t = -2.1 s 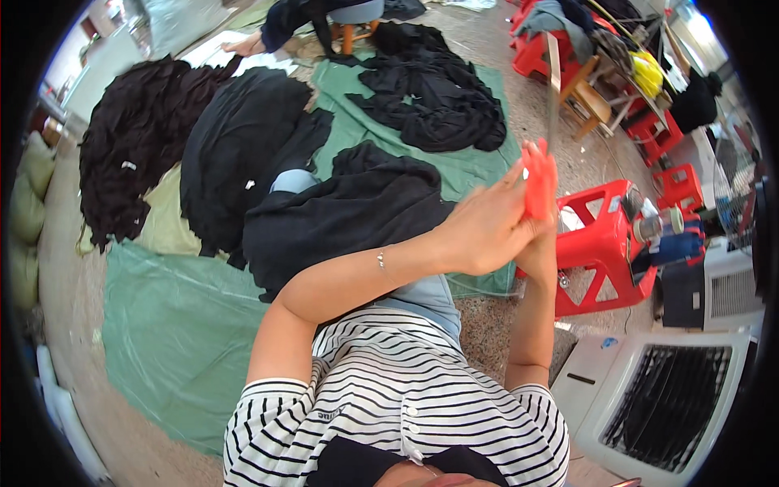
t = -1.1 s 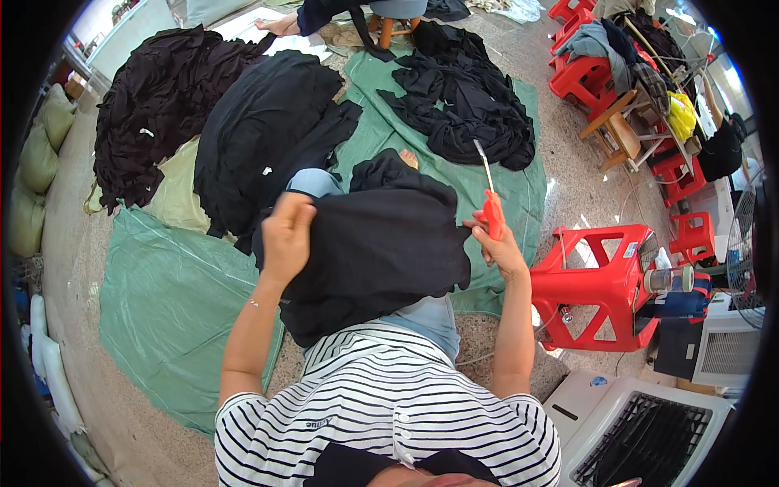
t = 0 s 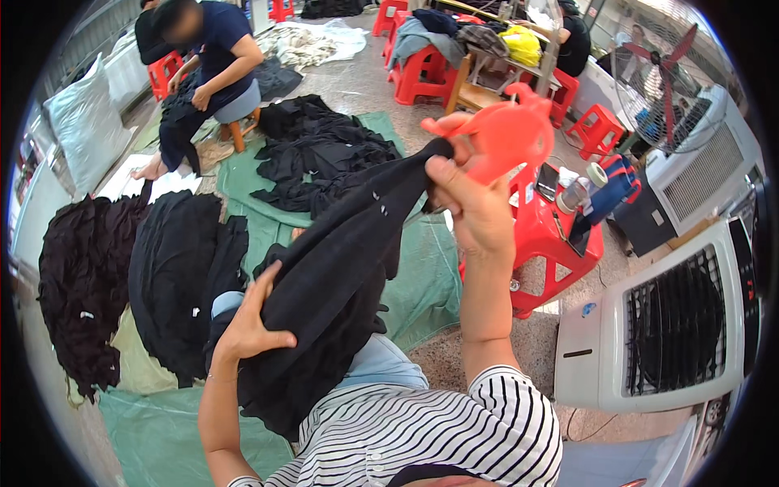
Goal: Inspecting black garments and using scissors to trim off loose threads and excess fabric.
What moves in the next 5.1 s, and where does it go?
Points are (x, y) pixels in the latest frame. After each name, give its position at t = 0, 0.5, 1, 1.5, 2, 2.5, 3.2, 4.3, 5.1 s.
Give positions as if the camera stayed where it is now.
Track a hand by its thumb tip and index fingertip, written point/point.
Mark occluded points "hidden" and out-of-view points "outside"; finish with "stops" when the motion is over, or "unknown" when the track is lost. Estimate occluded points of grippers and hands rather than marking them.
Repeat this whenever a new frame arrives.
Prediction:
red-handled scissors: (499, 144) (457, 138) (411, 274) (380, 321) (369, 332) (363, 338) (389, 315) (411, 329) (416, 298)
black garment: (335, 268) (174, 289) (279, 349) (263, 373) (264, 369) (260, 366) (267, 352) (273, 355) (276, 345)
left hand: (298, 343)/(277, 270) (104, 325)/(93, 302) (274, 425)/(264, 419) (295, 334)/(301, 322) (296, 328)/(295, 322) (296, 326)/(292, 321) (310, 304)/(312, 297) (331, 319)/(320, 313) (316, 265)/(305, 254)
right hand: (431, 166)/(444, 122) (418, 152)/(425, 124) (412, 297)/(415, 284) (394, 347)/(397, 312) (388, 352)/(388, 324) (381, 355)/(396, 335) (398, 336)/(413, 315) (421, 351)/(434, 330) (421, 327)/(429, 315)

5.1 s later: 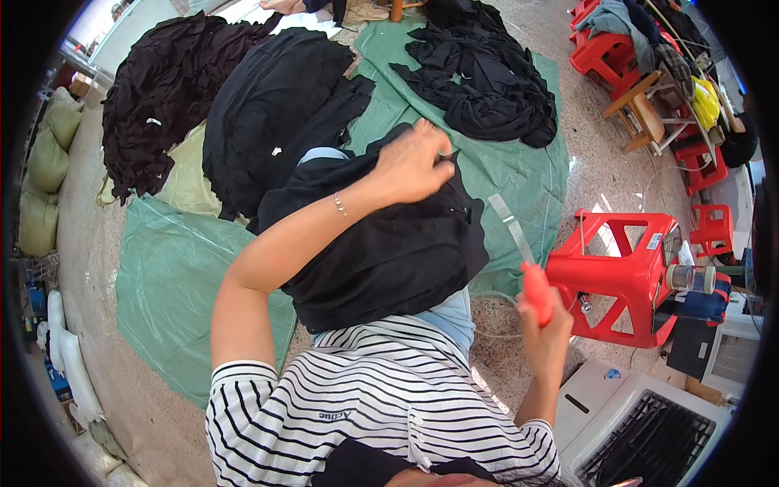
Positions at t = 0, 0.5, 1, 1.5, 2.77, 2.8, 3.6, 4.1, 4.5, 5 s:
red-handled scissors: (531, 270) (572, 265) (559, 250) (558, 199) (521, 181) (519, 179) (524, 192) (524, 223) (512, 219) (539, 159)
black garment: (383, 250) (379, 224) (338, 261) (209, 289) (187, 325) (174, 331) (261, 336) (234, 331) stops
black garment: hidden hidden hidden hidden (388, 242) (388, 242) (388, 242) (388, 242) (387, 275) (420, 259)
left hand: (449, 171)/(441, 152) (492, 249)/(501, 215) (337, 158)/(353, 142) (68, 273)/(78, 271) (143, 342)/(155, 346) (124, 352)/(135, 353) (352, 328)/(350, 330) (339, 272)/(320, 227) (353, 359)/(357, 306) (343, 317)/(336, 291)
right hand: (517, 302)/(530, 294) (559, 279)/(565, 278) (549, 266)/(555, 261) (545, 211)/(551, 207) (507, 196)/(520, 192) (506, 193)/(518, 189) (512, 205)/(520, 200) (509, 236)/(517, 233) (497, 232)/(510, 222) (507, 184)/(517, 160)

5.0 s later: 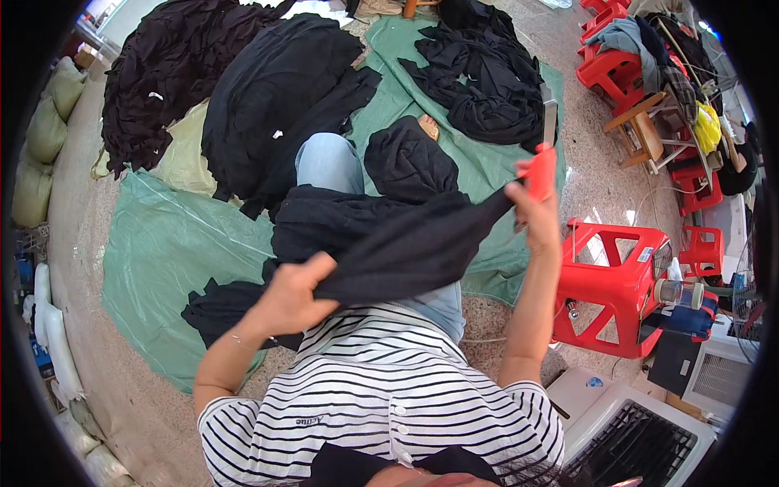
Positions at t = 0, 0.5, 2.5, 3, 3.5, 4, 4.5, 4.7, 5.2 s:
red-handled scissors: (542, 164) (655, 171) (476, 296) (489, 301) (494, 296) (490, 310) (456, 325) (464, 324) (484, 312)
black garment: (414, 253) (371, 118) (349, 215) (347, 215) (344, 216) (369, 262) (363, 253) (362, 254) (361, 246)
left hand: (337, 302)/(333, 276) (212, 259)/(201, 247) (415, 268)/(401, 254) (430, 232)/(432, 224) (424, 235)/(435, 218) (409, 248)/(398, 250) (403, 233)/(398, 229) (405, 227)/(410, 217) (393, 215)/(397, 210)
right hand: (508, 186)/(520, 164) (606, 156)/(630, 129) (466, 316)/(485, 307) (481, 318)/(500, 309) (483, 315)/(499, 309) (480, 328)/(498, 318) (453, 345)/(475, 339) (459, 340)/(478, 330) (471, 328)/(490, 315)

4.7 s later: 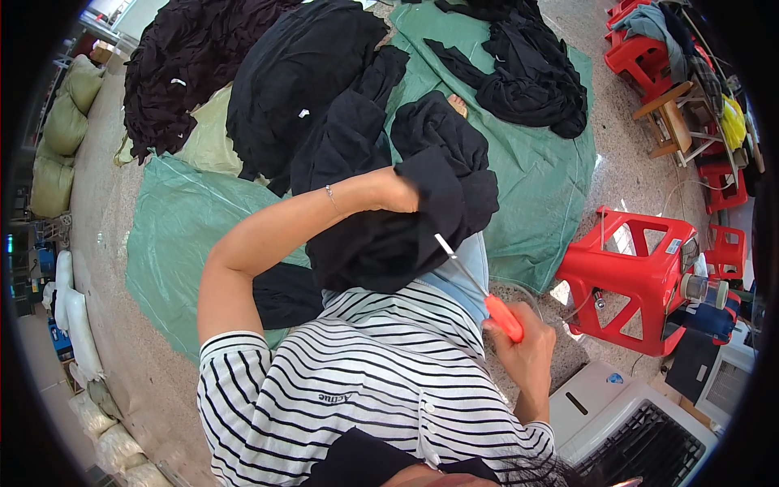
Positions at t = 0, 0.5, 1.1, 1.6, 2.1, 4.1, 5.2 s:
red-handled scissors: (492, 304) (512, 292) (470, 283) (446, 306) (560, 238) (537, 178) (534, 174)
black garment: (389, 231) (385, 225) (375, 218) (369, 211) (388, 224) (158, 287) (238, 285)
left hand: (434, 202)/(439, 192) (422, 186)/(426, 182) (362, 214)/(370, 216) (350, 220)/(355, 228) (388, 186)/(415, 157) (82, 338)/(85, 331) (320, 232)/(320, 217)
right hand: (486, 321)/(505, 312) (498, 308)/(518, 295) (466, 301)/(487, 290) (452, 320)/(476, 312) (542, 248)/(548, 244) (517, 181)/(523, 180) (518, 185)/(525, 176)

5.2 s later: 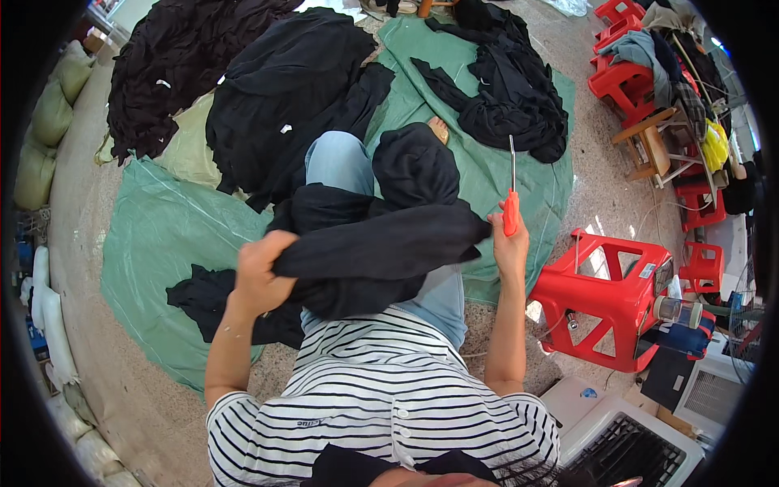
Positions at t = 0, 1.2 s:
red-handled scissors: (511, 202) (670, 381)
black garment: (377, 247) (500, 310)
left hand: (300, 260)/(300, 246) (401, 313)/(427, 262)
right hand: (495, 212)/(502, 203) (678, 352)/(682, 341)

